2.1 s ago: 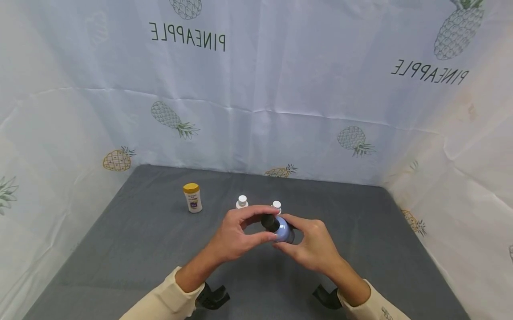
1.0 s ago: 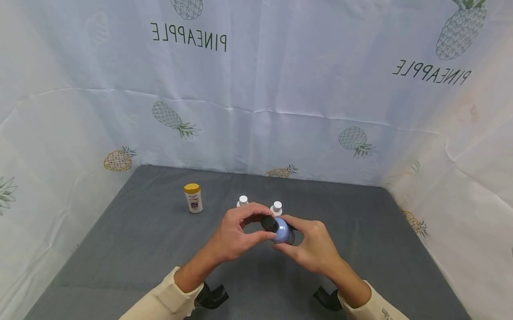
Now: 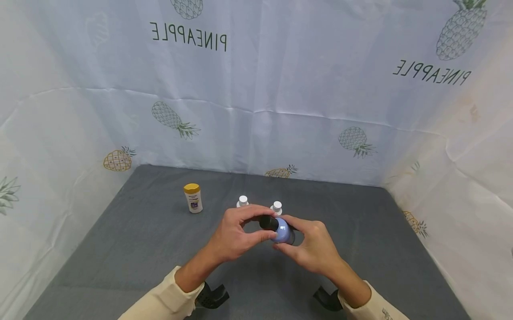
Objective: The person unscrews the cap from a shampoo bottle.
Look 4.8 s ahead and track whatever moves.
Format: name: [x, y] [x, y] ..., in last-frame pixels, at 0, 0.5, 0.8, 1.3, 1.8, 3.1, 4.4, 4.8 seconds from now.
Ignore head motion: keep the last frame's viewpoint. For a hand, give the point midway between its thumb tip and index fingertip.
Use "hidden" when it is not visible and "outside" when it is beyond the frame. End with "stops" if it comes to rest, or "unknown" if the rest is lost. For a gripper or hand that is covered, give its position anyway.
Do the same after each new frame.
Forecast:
blue plastic bottle: [283, 231] [283, 231] [283, 231] [282, 231] [281, 230] [283, 229] [292, 228] [299, 225]
black bottle cap: [269, 223] [269, 221] [268, 221] [265, 221] [260, 215] [257, 211] [271, 217] [277, 214]
left hand: [275, 228] [275, 226] [274, 226] [269, 227] [269, 218] [263, 212] [277, 221] [283, 216]
right hand: [275, 236] [276, 236] [276, 235] [275, 235] [275, 236] [277, 235] [288, 234] [295, 231]

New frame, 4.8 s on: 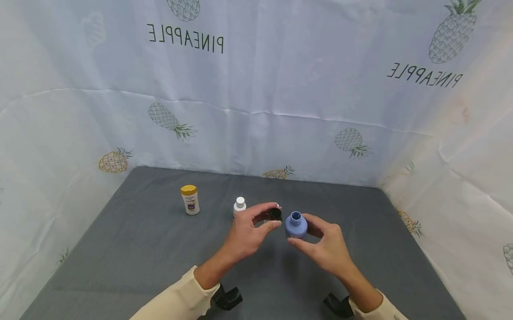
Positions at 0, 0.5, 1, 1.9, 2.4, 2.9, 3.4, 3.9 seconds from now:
blue plastic bottle: [296, 226] [304, 222] [312, 220] [320, 216] [323, 213] stops
black bottle cap: [274, 215] [283, 215] [292, 217] [298, 214] [301, 212] [301, 212] [302, 214] [302, 216]
left hand: [281, 216] [288, 217] [298, 218] [302, 216] stops
right hand: [292, 231] [301, 226] [309, 224] [318, 219] [321, 217] stops

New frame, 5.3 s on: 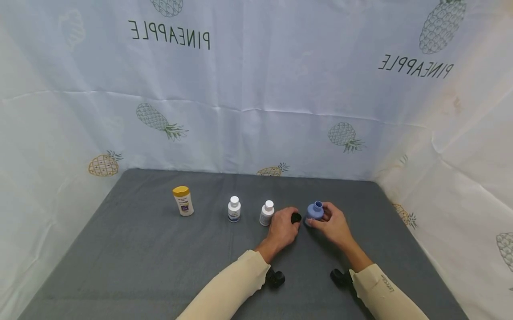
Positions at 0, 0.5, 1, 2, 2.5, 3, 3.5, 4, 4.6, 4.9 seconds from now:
left hand: [299, 219] [299, 220] [302, 220] [287, 208] [270, 211] [271, 209] [269, 206] [270, 206] [272, 205] [273, 203]
right hand: [313, 215] [312, 217] [314, 214] [305, 208] [284, 212] [273, 214] [267, 215] stops

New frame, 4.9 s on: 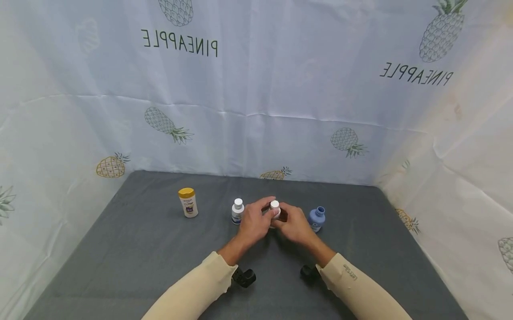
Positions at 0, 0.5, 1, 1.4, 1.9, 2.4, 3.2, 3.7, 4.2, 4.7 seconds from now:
left hand: [277, 205] [278, 203] [281, 203] [281, 206] [282, 207] [282, 205] [284, 201] stops
right hand: [270, 218] [272, 215] [275, 216] [272, 224] [273, 224] [274, 221] [274, 218] [275, 209] [277, 213] [276, 216]

